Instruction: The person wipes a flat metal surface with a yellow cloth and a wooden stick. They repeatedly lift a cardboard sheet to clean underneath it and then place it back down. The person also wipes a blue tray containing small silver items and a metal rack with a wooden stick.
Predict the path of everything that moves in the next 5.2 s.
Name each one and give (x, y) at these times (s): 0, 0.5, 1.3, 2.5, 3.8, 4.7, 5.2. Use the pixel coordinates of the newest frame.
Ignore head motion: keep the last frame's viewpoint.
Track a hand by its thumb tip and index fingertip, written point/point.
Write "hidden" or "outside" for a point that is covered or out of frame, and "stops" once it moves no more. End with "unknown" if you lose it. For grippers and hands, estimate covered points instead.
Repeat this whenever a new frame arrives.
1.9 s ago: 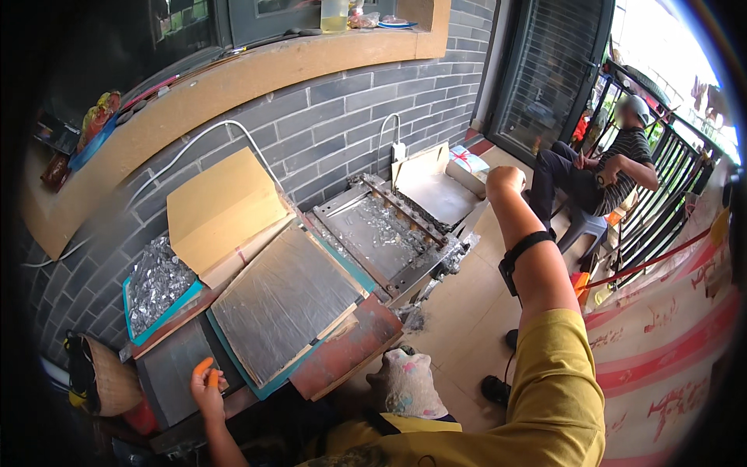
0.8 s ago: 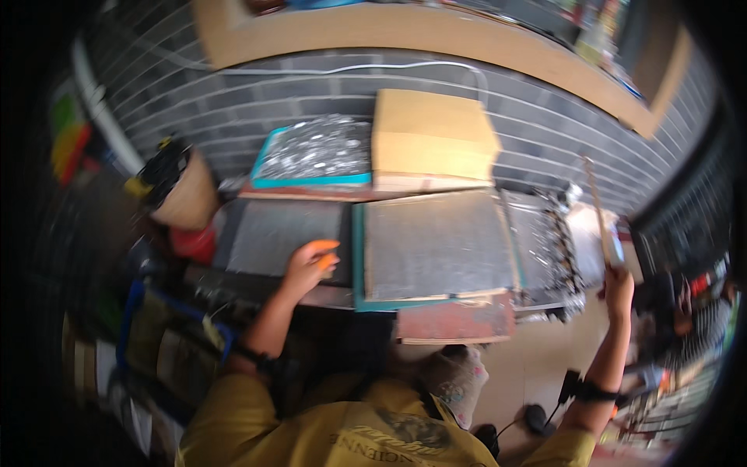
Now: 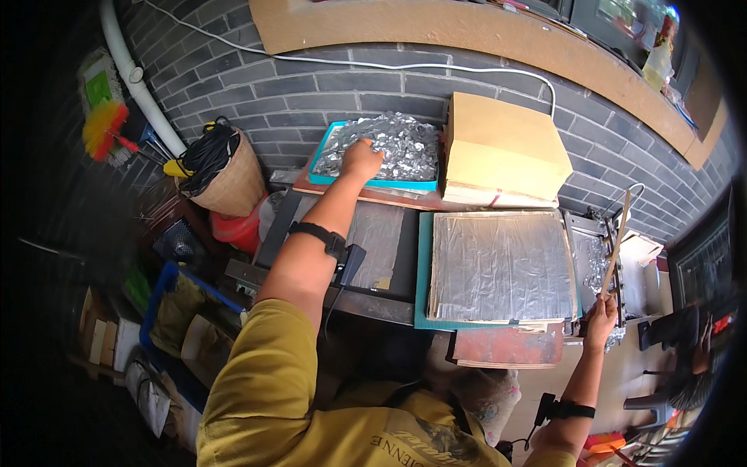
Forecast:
long wooden stick: (616, 243) (619, 243) (622, 245) (651, 250) (582, 227) (594, 238) (586, 233)
left hand: (380, 153)/(367, 144) (385, 149)/(363, 139) (387, 146)/(368, 133) (409, 153)/(409, 139) (489, 320)/(498, 265) (497, 330)/(503, 267) (496, 331)/(505, 271)
right hand: (601, 294)/(596, 300) (601, 295)/(596, 302) (601, 296)/(596, 304) (620, 296)/(614, 296) (514, 324)/(515, 327) stops

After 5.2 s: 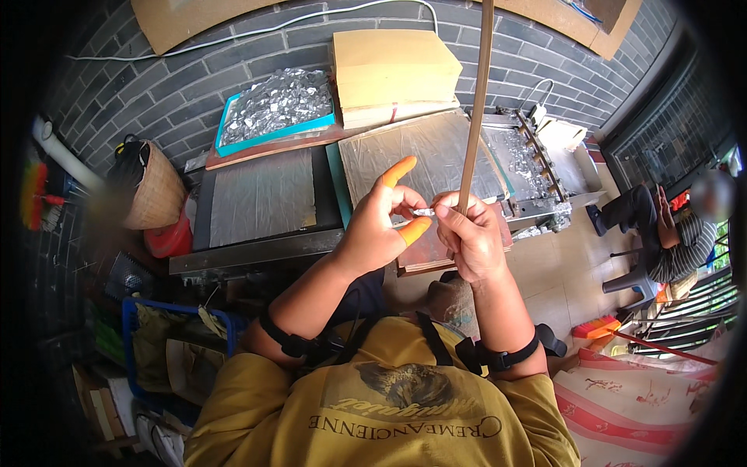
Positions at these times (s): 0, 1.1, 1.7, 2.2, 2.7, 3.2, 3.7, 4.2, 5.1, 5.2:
long wooden stick: (480, 103) (497, 104) (469, 108) (471, 109) (459, 109) (466, 109) (503, 113) (489, 112) (483, 222) (489, 230)
small foil scrap: (424, 212) (428, 208) (429, 207) (428, 222) (427, 222) (399, 215) (309, 217) (307, 220) hidden hidden
left hand: (427, 221)/(413, 162) (426, 216)/(403, 157) (423, 213)/(404, 156) (424, 221)/(411, 164) (424, 225)/(408, 166) (390, 214)/(375, 158) (309, 216)/(288, 181) (313, 205)/(308, 192) (403, 174)/(407, 152) (427, 187)/(430, 158)
right hand: (439, 210)/(440, 208) (440, 212)/(443, 209) (431, 218)/(433, 211) (437, 215)/(442, 212) (435, 212)/(435, 210) (438, 218)/(437, 205) (472, 227)/(473, 217) (493, 223)/(482, 217) (513, 302)/(511, 284) (519, 307)/(517, 287)

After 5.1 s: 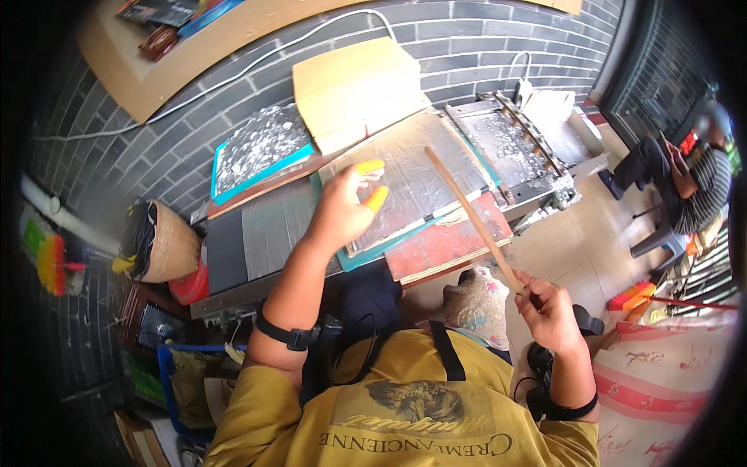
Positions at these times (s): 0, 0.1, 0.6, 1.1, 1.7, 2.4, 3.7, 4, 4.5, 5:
long wooden stick: (474, 219) (482, 227) (515, 224) (525, 252) (520, 255) (510, 255) (525, 247) (515, 236) (480, 194) (490, 209)
silver foil sheet: (405, 177) (405, 177) (405, 177) (405, 177) (405, 177) (398, 175) (435, 182) (435, 180) (434, 183) (400, 181)
left hand: (380, 190)/(379, 166) (406, 197)/(403, 167) (466, 214)/(458, 177) (465, 214)/(456, 178) (465, 213)/(453, 168) (453, 206)/(446, 164) (443, 163)/(420, 122) (421, 147)/(393, 100) (431, 158)/(410, 112) (352, 194)/(314, 164)
right hand: (520, 298)/(515, 279) (527, 302)/(523, 281) (552, 309)/(551, 285) (579, 331)/(574, 310) (574, 331)/(567, 309) (556, 328)/(550, 306) (577, 326)/(571, 302) (569, 316)/(562, 289) (517, 254)/(508, 240) (504, 237)/(497, 222)

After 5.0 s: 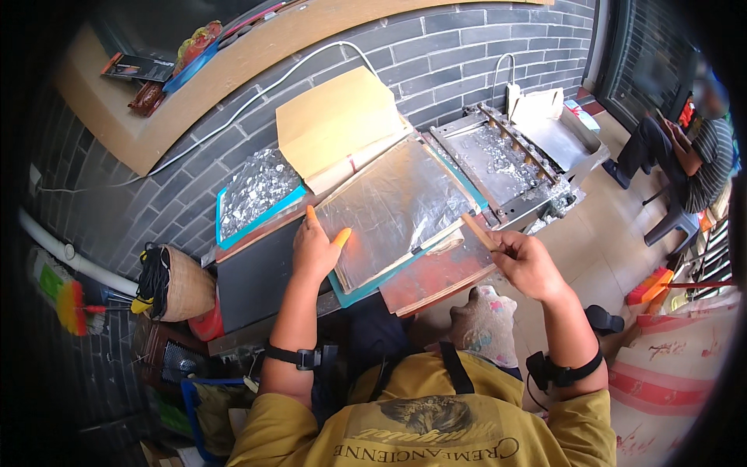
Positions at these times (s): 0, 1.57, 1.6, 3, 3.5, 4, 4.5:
long wooden stick: (479, 232) (479, 237) (479, 238) (437, 246) (459, 238) (433, 250) (418, 250)
silver foil sheet: (391, 212) (405, 214) (405, 214) (407, 192) (348, 209) (292, 249) (285, 268)
yellow paper sheet: (338, 118) (349, 169) (355, 179) (380, 236) (365, 267) hidden hidden
left hand: (345, 231)/(306, 205) (353, 211)/(356, 184) (358, 220)/(361, 193) (387, 173)/(394, 174) (314, 197)/(321, 187) (235, 253)/(234, 241) (232, 275)/(233, 267)
right hand: (495, 259)/(487, 244) (497, 266)/(489, 257) (498, 266)/(489, 256) (501, 307)/(489, 288) (523, 309)/(511, 289) (501, 310)/(490, 292) (492, 306)/(477, 289)

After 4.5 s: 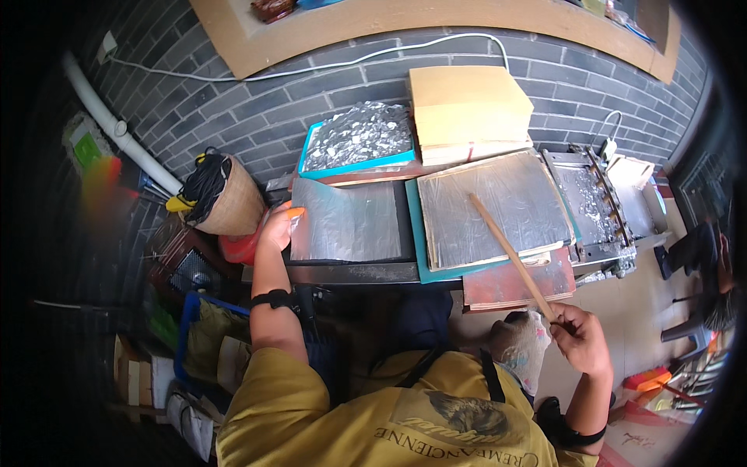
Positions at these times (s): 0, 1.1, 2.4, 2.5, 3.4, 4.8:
long wooden stick: (511, 255) (535, 245) (580, 284) (582, 288) (582, 288) (559, 259)
silver foil sheet: (345, 222) (367, 222) (367, 222) (367, 222) hidden hidden
silver foil sheet: (493, 210) (493, 210) (493, 210) (493, 210) (538, 216) (547, 219)
left hand: (300, 209)/(303, 201) (352, 208)/(351, 202) (541, 256)/(542, 222) (542, 258)/(542, 223) (526, 194)/(518, 154) (465, 108)/(460, 86)
right hand: (553, 330)/(547, 310) (568, 329)/(563, 306) (588, 371)/(593, 350) (591, 377)/(596, 355) (598, 375)/(599, 356) (562, 284)/(560, 268)

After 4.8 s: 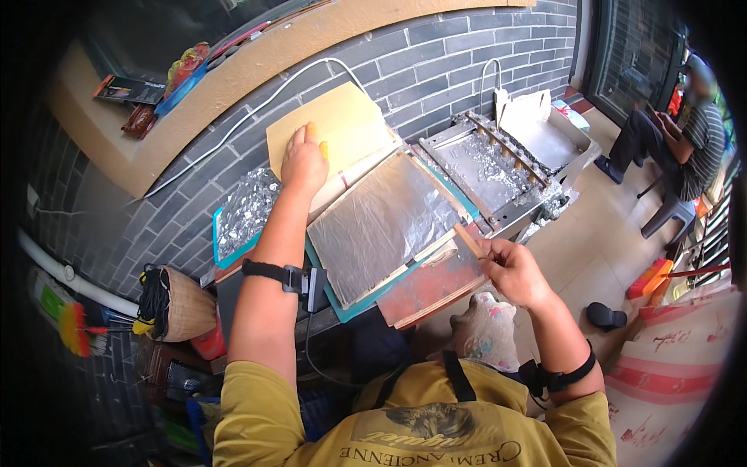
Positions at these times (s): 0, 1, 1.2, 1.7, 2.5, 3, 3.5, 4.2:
long wooden stick: (469, 242) (474, 248) (473, 249) (473, 248) (438, 249) (451, 247) (439, 247) (430, 243)
silver foil sheet: (388, 225) (388, 225) (388, 225) (390, 219) (393, 212) (331, 234) (272, 277) (267, 295)
yellow paper sheet: (331, 132) (347, 137) (340, 180) (386, 217) (369, 249) (361, 281) hidden hidden
left hand: (321, 144)/(310, 125) (322, 169)/(324, 152) (353, 224)/(356, 201) (394, 254)/(391, 233) (388, 185)/(390, 184) (311, 207)/(311, 198) (222, 274)/(221, 261) (236, 296)/(238, 289)
right hand: (483, 263)/(476, 249) (493, 275)/(484, 261) (492, 278)/(484, 264) (493, 279)/(486, 262) (497, 308)/(488, 287) (517, 311)/(505, 294) (504, 308)/(493, 290) (500, 298)/(484, 282)

